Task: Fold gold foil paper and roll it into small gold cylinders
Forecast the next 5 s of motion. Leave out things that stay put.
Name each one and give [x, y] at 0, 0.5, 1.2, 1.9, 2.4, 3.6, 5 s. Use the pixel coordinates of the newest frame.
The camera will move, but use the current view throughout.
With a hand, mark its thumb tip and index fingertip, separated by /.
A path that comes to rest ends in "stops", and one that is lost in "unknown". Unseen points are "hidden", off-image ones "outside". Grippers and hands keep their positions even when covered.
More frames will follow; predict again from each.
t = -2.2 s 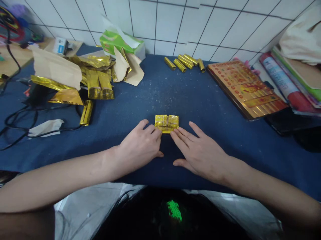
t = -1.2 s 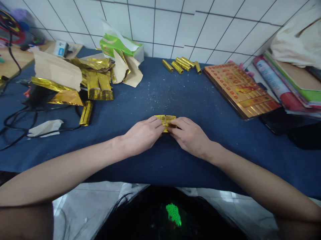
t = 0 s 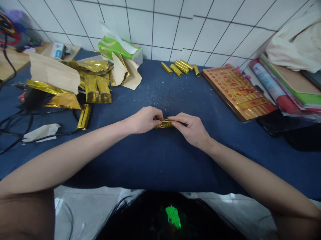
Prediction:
folded gold foil paper: [165, 124] [165, 123] [167, 126] [169, 122] [161, 138] [166, 148] [168, 134]
left hand: [159, 122]/[161, 124] [160, 120]/[160, 123] [163, 123]/[162, 123] [164, 122]/[162, 123] [172, 131]/[169, 141] [164, 140]/[162, 146] [164, 135]/[160, 141]
right hand: [173, 122]/[166, 119] [173, 119]/[169, 120] [173, 120]/[170, 119] [175, 123]/[172, 126] [173, 134]/[170, 138] [170, 136]/[172, 142] [175, 128]/[174, 134]

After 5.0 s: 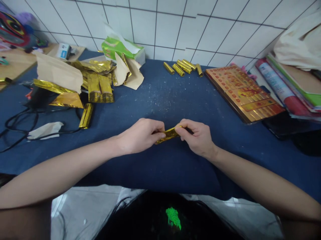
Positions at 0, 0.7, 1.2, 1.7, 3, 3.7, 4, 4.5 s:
folded gold foil paper: [169, 135] [169, 129] [171, 129] [170, 127] [170, 120] stops
left hand: [164, 135]/[160, 141] [169, 125]/[165, 130] [166, 121]/[164, 129] [172, 127]/[168, 127] [165, 119]/[167, 118] [168, 121]/[166, 106] [167, 120]/[164, 106] [168, 119]/[165, 118]
right hand: [176, 128]/[175, 134] [174, 130]/[173, 137] [175, 125]/[175, 135] [175, 125]/[175, 134] [179, 123]/[172, 119] [175, 126]/[173, 114] [175, 125]/[176, 110] [176, 123]/[176, 130]

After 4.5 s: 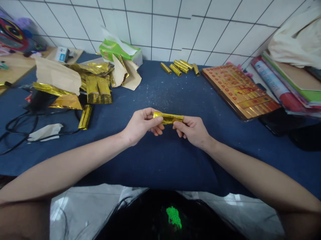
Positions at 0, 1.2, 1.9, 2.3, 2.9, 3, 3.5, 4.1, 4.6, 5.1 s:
folded gold foil paper: [169, 119] [168, 122] [169, 124] [171, 131] [166, 131] [165, 133] [164, 125] [166, 130] [166, 133] [165, 133]
left hand: [165, 118]/[163, 117] [164, 121]/[158, 122] [164, 121]/[157, 126] [166, 126]/[156, 132] [168, 126]/[162, 129] [167, 129]/[163, 133] [157, 114]/[153, 123] [163, 121]/[159, 130] [164, 123]/[160, 132] [161, 121]/[157, 130]
right hand: [173, 122]/[174, 129] [171, 125]/[174, 133] [171, 126]/[176, 134] [169, 129]/[179, 138] [168, 132]/[180, 140] [167, 134]/[181, 141] [172, 127]/[183, 138] [171, 130]/[177, 142] [170, 131]/[179, 141] [169, 133]/[180, 143]

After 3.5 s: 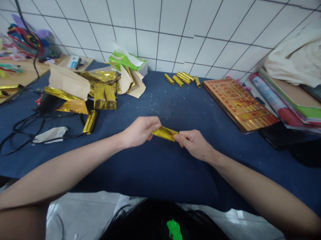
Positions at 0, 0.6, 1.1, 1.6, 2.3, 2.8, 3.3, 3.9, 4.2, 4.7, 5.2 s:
folded gold foil paper: [166, 133] [168, 139] [168, 142] [167, 142] [171, 136] [172, 130] [172, 129] [170, 129] [169, 130] [170, 127] [171, 131]
left hand: [159, 122]/[156, 131] [165, 129]/[161, 138] [166, 131]/[162, 140] [163, 129]/[159, 138] [165, 127]/[163, 134] [169, 131]/[164, 136] [166, 125]/[163, 136] [164, 121]/[156, 132] [164, 121]/[159, 132] [165, 125]/[163, 131] [165, 124]/[164, 130]
right hand: [174, 136]/[184, 147] [173, 139]/[178, 151] [172, 140]/[180, 150] [171, 142]/[181, 152] [173, 139]/[177, 150] [177, 134]/[179, 145] [178, 133]/[179, 145] [181, 130]/[178, 141] [176, 136]/[174, 128] [181, 128]/[179, 136] [179, 131]/[178, 137]

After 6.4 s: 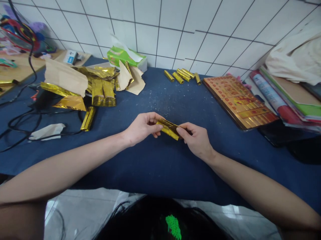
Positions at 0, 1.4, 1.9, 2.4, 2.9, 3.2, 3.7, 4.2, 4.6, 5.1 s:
folded gold foil paper: [169, 129] [163, 135] [163, 133] [163, 134] [162, 133] [164, 132] [162, 131] [163, 132] [162, 133] [161, 135]
left hand: [165, 128]/[166, 123] [154, 144]/[154, 139] [152, 136]/[153, 140] [152, 134]/[153, 137] [151, 131]/[152, 132] [152, 136]/[153, 137] [151, 141]/[155, 134] [154, 144]/[161, 132] [156, 143]/[162, 133] [161, 141]/[157, 140]
right hand: [177, 128]/[175, 132] [171, 141]/[168, 142] [171, 137]/[167, 139] [171, 138]/[167, 141] [168, 140]/[168, 141] [169, 138]/[169, 140] [163, 149]/[164, 144] [160, 158]/[159, 146] [171, 140]/[166, 139] [168, 141]/[163, 137]

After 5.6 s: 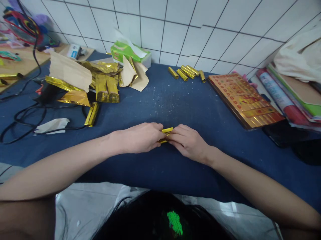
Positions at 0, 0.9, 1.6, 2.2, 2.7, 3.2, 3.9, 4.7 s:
left hand: [160, 144]/[160, 143] [158, 136]/[160, 138] [157, 139]/[155, 134] [158, 140]/[157, 133] [160, 135]/[159, 135] [156, 136]/[157, 138] [156, 134]/[156, 136] [157, 128]/[159, 130]
right hand: [170, 140]/[166, 140] [169, 134]/[171, 135] [169, 133]/[171, 132] [167, 133]/[170, 133] [169, 129]/[171, 132] [170, 130]/[170, 133] [176, 135]/[171, 136] [171, 139]/[177, 138]

